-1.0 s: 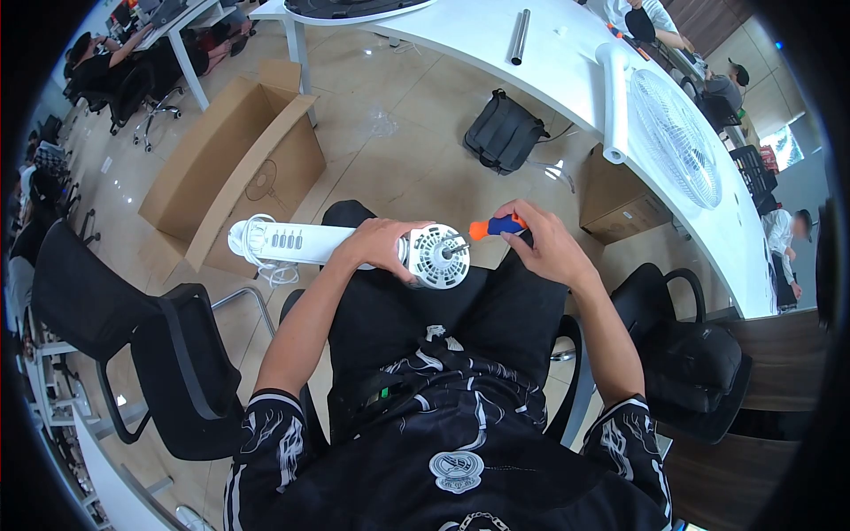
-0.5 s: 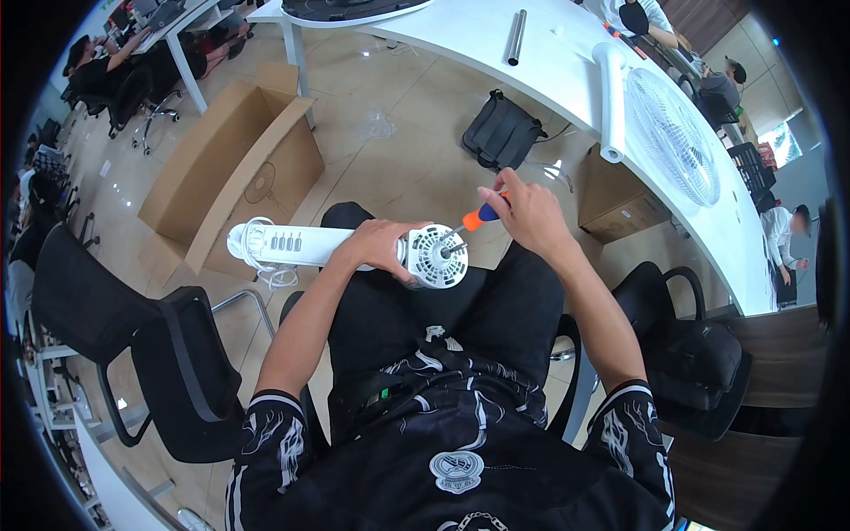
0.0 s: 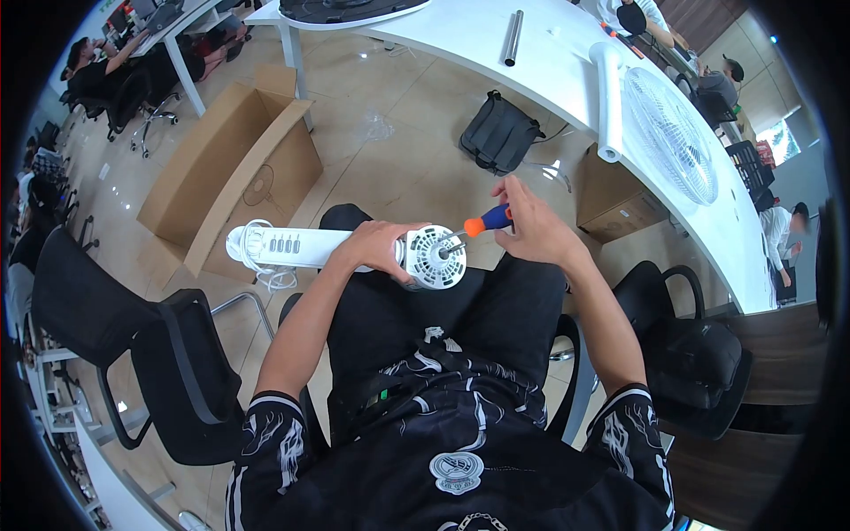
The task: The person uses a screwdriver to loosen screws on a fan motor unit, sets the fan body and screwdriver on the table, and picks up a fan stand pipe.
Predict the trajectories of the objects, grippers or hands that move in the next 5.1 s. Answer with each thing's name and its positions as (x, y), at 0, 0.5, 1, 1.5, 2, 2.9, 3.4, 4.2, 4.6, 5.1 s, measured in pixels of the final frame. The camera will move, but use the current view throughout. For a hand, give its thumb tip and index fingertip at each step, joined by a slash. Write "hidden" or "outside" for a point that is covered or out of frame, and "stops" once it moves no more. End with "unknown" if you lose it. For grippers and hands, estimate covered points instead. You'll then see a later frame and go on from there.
white fan motor unit with control column and cord: (353, 250) (353, 248) (362, 253) (357, 252) (361, 248) (429, 79) (463, 1) outside outside (461, 1)
orange and blue screwdriver: (481, 224) (471, 216) (477, 217) (545, 158) (574, 90) stops
left hand: (404, 282)/(431, 227) (404, 282)/(430, 226) (411, 285)/(435, 227) (407, 292)/(427, 229) (390, 267)/(402, 237) (448, 105)/(445, 73) outside outside outside (472, 0)/outside
right hand: (488, 215)/(501, 193) (476, 214)/(484, 194) (478, 209)/(490, 194) (557, 165)/(565, 157) (574, 92)/(586, 98) (504, 184)/(522, 180) (493, 240)/(509, 232) (496, 233)/(515, 225) (491, 235)/(511, 225) (485, 238)/(508, 223)

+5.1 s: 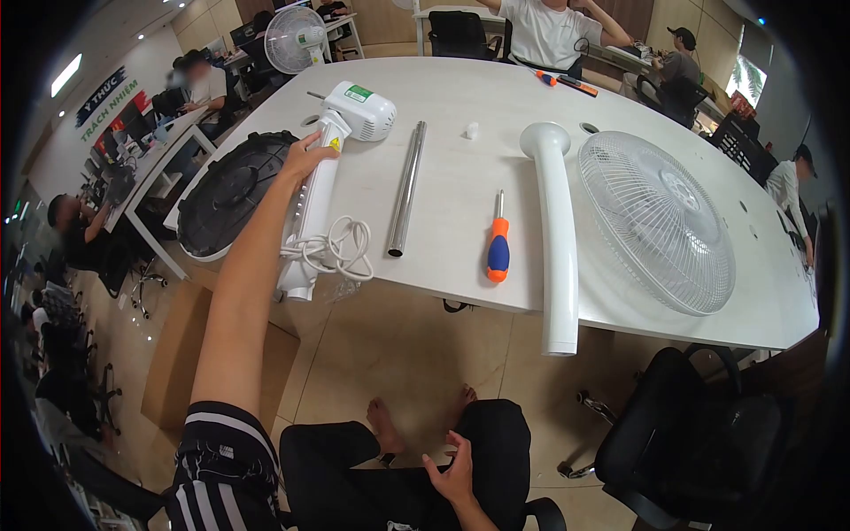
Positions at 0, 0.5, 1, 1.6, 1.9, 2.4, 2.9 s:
white fan motor unit with control column and cord: (323, 166) (340, 176) stops
left hand: (337, 155)/(322, 133) (355, 151)/(342, 135) (248, 228)/(236, 212) (323, 501)/(316, 492) (284, 429)/(275, 415) (239, 253)/(224, 230) (293, 461)/(285, 440)
right hand: (425, 457)/(451, 433) (420, 458)/(446, 432) (422, 457)/(447, 432) (360, 357)/(370, 359) (370, 443)/(377, 442) (389, 443)/(396, 437) (557, 234)/(587, 241)

